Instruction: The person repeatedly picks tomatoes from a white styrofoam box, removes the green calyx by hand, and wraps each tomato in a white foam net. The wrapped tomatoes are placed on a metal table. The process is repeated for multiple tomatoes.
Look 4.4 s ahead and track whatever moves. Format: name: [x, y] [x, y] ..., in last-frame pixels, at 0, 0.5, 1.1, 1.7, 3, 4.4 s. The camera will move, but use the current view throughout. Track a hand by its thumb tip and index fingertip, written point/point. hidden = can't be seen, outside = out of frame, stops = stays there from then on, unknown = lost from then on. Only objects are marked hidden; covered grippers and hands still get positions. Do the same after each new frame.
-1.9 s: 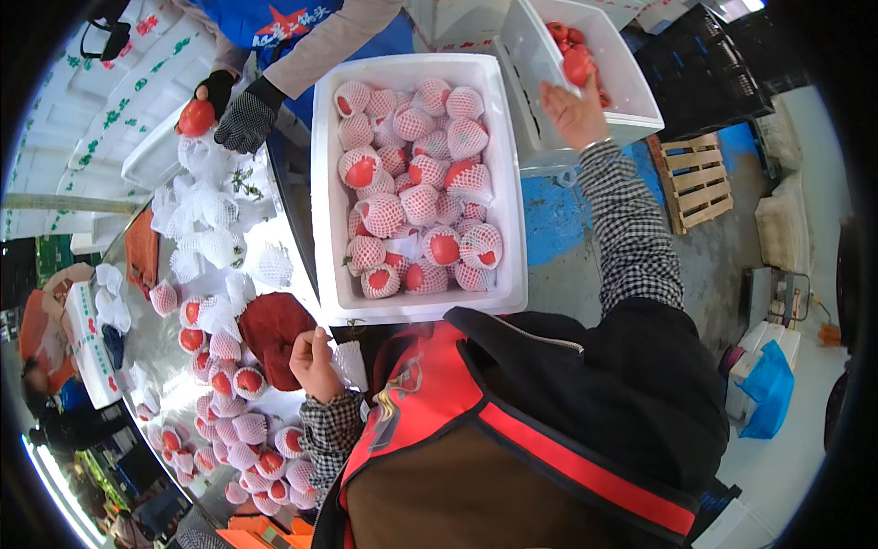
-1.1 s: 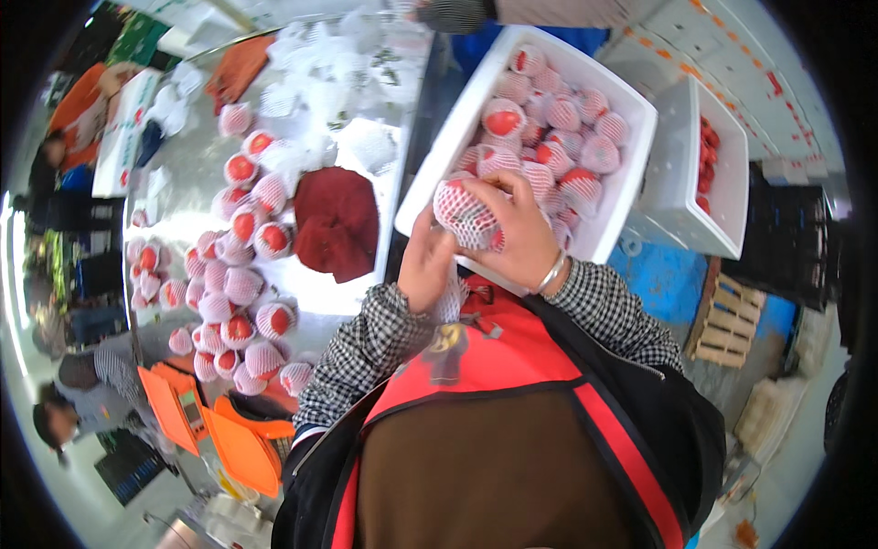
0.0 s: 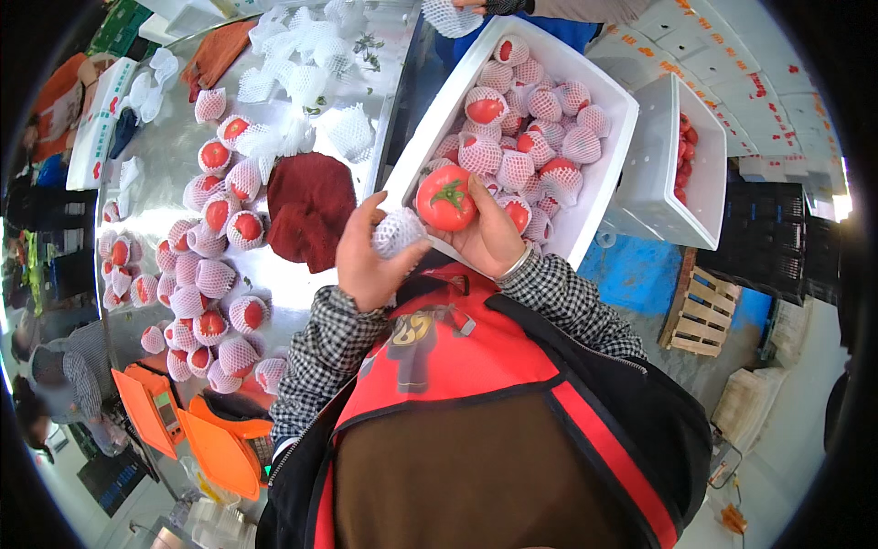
red tomato: [447, 199] [412, 213] [396, 226] [369, 231] [327, 234] [295, 300]
white foam net: [399, 233] [407, 264] [388, 277] [309, 282] [296, 290] [280, 339]
left hand: [422, 245]/[380, 196] [409, 227]/[398, 210] [367, 228]/[379, 227] [306, 266]/[287, 244] [257, 279]/[280, 266] [260, 317]/[276, 305]
right hand: [477, 174]/[439, 177] [437, 198]/[422, 187] [414, 195]/[390, 191] [382, 196]/[353, 218] [331, 196]/[313, 217] [298, 287]/[291, 280]

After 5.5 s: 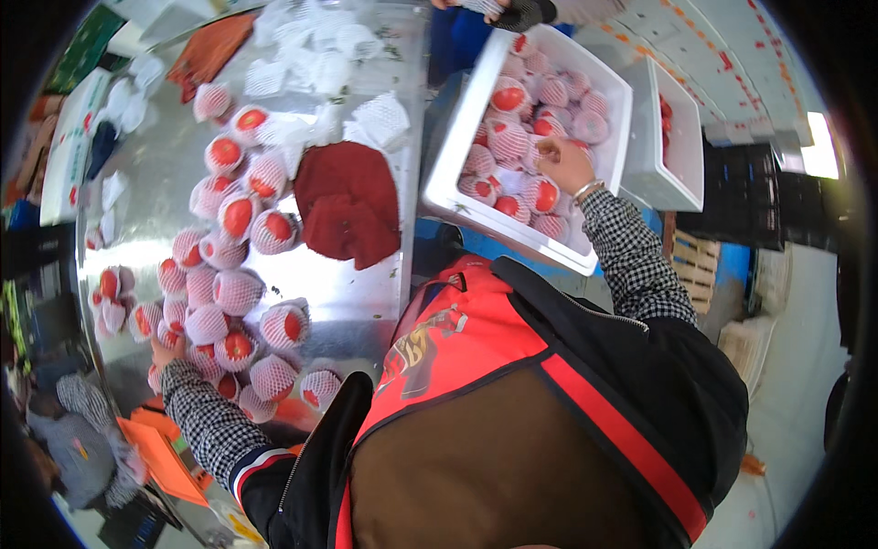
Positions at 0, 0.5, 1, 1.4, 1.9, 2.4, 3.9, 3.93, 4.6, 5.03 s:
red tomato: [543, 195] [542, 184] [462, 211] [427, 206] [404, 239] [413, 257] [192, 342] [170, 347] hidden hidden
white foam net: [542, 195] [539, 187] [432, 231] [380, 289] [366, 283] [384, 287] [192, 342] [170, 347] hidden hidden
red tomato: [479, 189] [479, 189] [479, 189] [479, 189] [479, 189] [479, 189] [479, 189] [479, 189] [462, 195] [502, 176]
white foam net: [476, 189] [476, 189] [476, 189] [476, 189] [476, 189] [476, 189] [476, 189] [476, 189] [462, 195] [496, 178]
left hand: [182, 337]/[153, 331] [270, 258]/[256, 238] [396, 203]/[404, 199] [344, 259]/[360, 255] [355, 259]/[355, 259] [413, 268]/[375, 237] [215, 327]/[180, 330] [195, 331]/[164, 336] [259, 252]/[238, 240] [470, 281]/[466, 265]
right hand: [535, 164]/[538, 146] [525, 204]/[526, 168] [455, 224]/[442, 169] [442, 165]/[408, 190] [418, 204]/[400, 209] [419, 225]/[400, 223] [341, 266]/[325, 243] [368, 238]/[356, 218] [459, 186]/[474, 180] [502, 196]/[511, 138]

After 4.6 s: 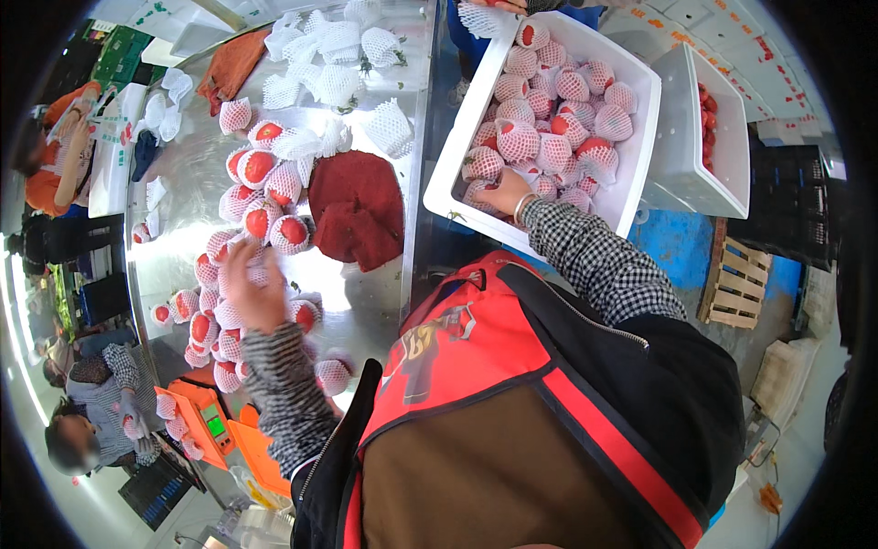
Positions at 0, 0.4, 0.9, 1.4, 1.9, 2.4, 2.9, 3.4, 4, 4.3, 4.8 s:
red tomato: [481, 196] [497, 184] [356, 261] [375, 235] [357, 271] [449, 205] hidden hidden hidden hidden hidden
white foam net: [480, 196] [490, 186] [347, 271] [330, 314] [358, 309] [377, 268] [394, 275] [426, 278] [381, 317] [373, 322] [358, 328]
red tomato: hidden hidden hidden hidden hidden [518, 140] [518, 140] [508, 156] [420, 226] [404, 229] [422, 211]
white foam net: hidden hidden hidden hidden hidden [518, 141] [518, 141] [500, 155] [387, 249] [373, 263] [364, 269]
left hand: [270, 255]/[251, 246] [470, 288]/[468, 272] [356, 248]/[359, 234] [309, 292]/[327, 276] [399, 275]/[346, 241] [391, 269]/[361, 244] [351, 250]/[360, 245] [436, 258]/[412, 237] [358, 247]/[373, 234] [344, 252]/[365, 227] [330, 272]/[339, 265]
right hand: [474, 188]/[495, 181] [497, 203]/[508, 141] [395, 274]/[379, 209] [398, 189]/[375, 219] [376, 221]/[366, 247] [459, 195]/[442, 202] [593, 131]/[593, 108] [510, 137]/[498, 130] [433, 245]/[408, 195] [412, 272]/[390, 193] [432, 189]/[413, 194]

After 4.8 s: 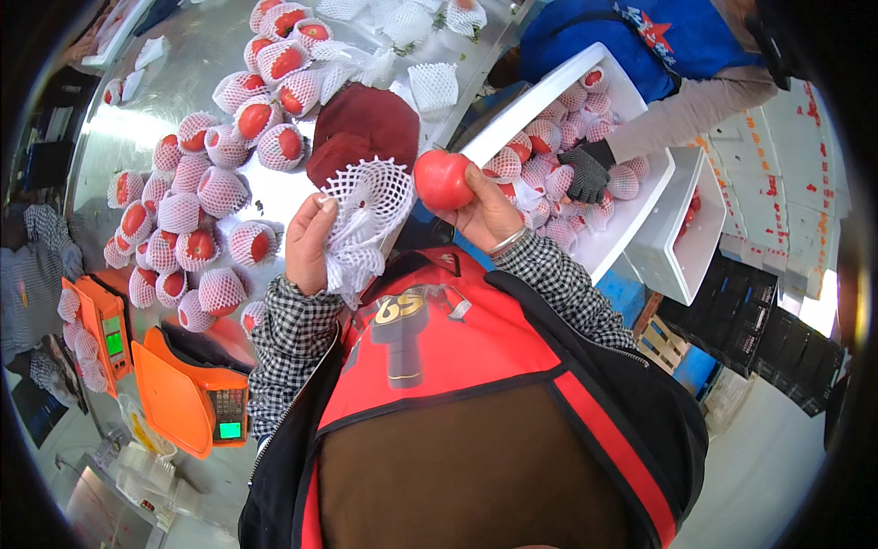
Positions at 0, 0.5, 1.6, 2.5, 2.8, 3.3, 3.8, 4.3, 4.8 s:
red tomato: [443, 180] [459, 189] [454, 201] [452, 185] [450, 181] [376, 220] [321, 207] [288, 215] [200, 257]
white foam net: [366, 213] [408, 230] [412, 252] [392, 244] [355, 222] [315, 233] [284, 224] [283, 218] [196, 261]
left hand: [325, 202]/[338, 198] [417, 241]/[393, 211] [410, 213]/[402, 198] [367, 197]/[382, 207] [324, 196]/[333, 200] [292, 226]/[293, 232] [297, 244]/[287, 249] [316, 243]/[245, 226] [216, 261]/[175, 248]
right hand: [469, 164]/[439, 160] [480, 188]/[457, 160] [488, 175]/[435, 193] [487, 163]/[437, 171] [484, 150]/[422, 176] [409, 188]/[344, 204] [319, 219]/[309, 180] [290, 195]/[290, 181] [223, 228]/[218, 224]

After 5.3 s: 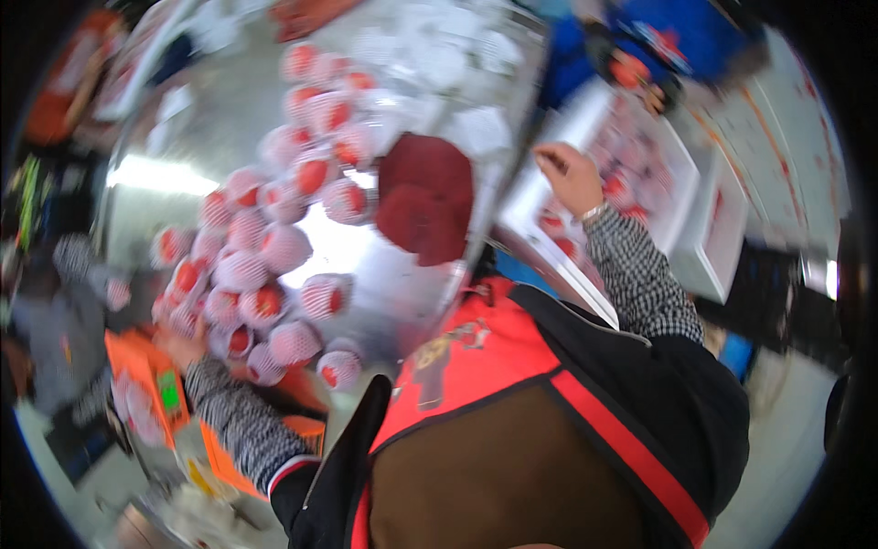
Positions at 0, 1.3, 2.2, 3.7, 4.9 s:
red tomato: hidden [539, 224] [524, 233] [487, 251] [455, 261]
white foam net: hidden [527, 223] [487, 287] [497, 295] [478, 296]
green tomato calyx: hidden hidden [529, 216] [487, 244] [454, 248]
left hand: [198, 316]/[160, 314] [495, 197]/[510, 202] [479, 262]/[475, 239] [458, 229]/[494, 229] [432, 244]/[457, 240]
right hand: [538, 166]/[538, 159] [547, 246]/[556, 195] [514, 260]/[516, 206] [507, 234]/[508, 236] [505, 217]/[506, 209]

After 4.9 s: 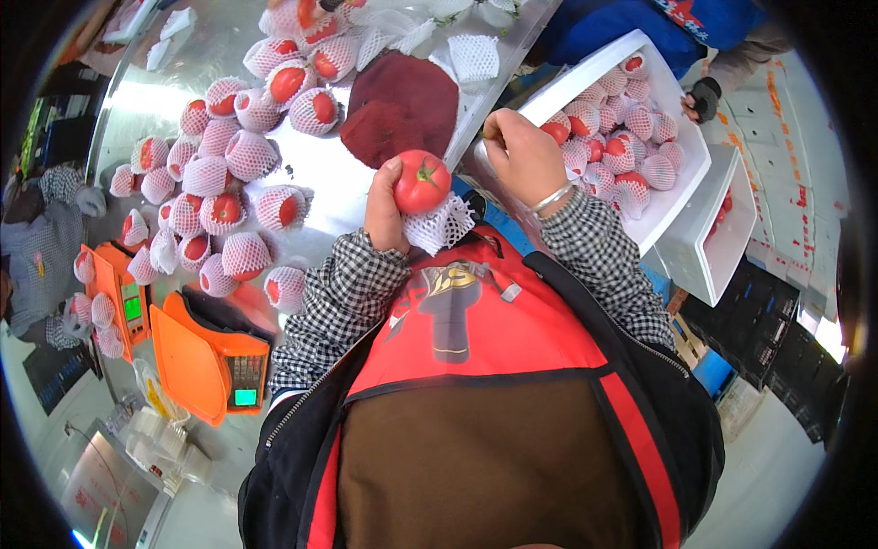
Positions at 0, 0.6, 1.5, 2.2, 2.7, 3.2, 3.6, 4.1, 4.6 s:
red tomato: [418, 181] [405, 186] [371, 174] [402, 194] [415, 201] [413, 183] [487, 128] [441, 182] [455, 130]
white foam net: [439, 224] [422, 229] [397, 206] [417, 240] [423, 251] [425, 240] [409, 217] [385, 184] [404, 172]
green tomato calyx: [427, 174] [426, 182] [387, 244] [389, 150] [389, 150] [389, 150] [389, 150] hidden hidden
left hand: [395, 159]/[425, 161] [394, 170]/[401, 157] [356, 163]/[359, 146] [374, 163]/[413, 169] [392, 169]/[429, 179] [380, 154]/[428, 162] [375, 168]/[351, 126] [359, 141]/[349, 128] [331, 182]/[322, 156]
right hand: [478, 139]/[480, 130] [432, 190]/[430, 180] [392, 251]/[403, 236] [421, 202]/[414, 187] [453, 153]/[444, 131] [429, 175]/[422, 146] [512, 117]/[485, 108] [480, 145]/[416, 154] [486, 92]/[418, 120]

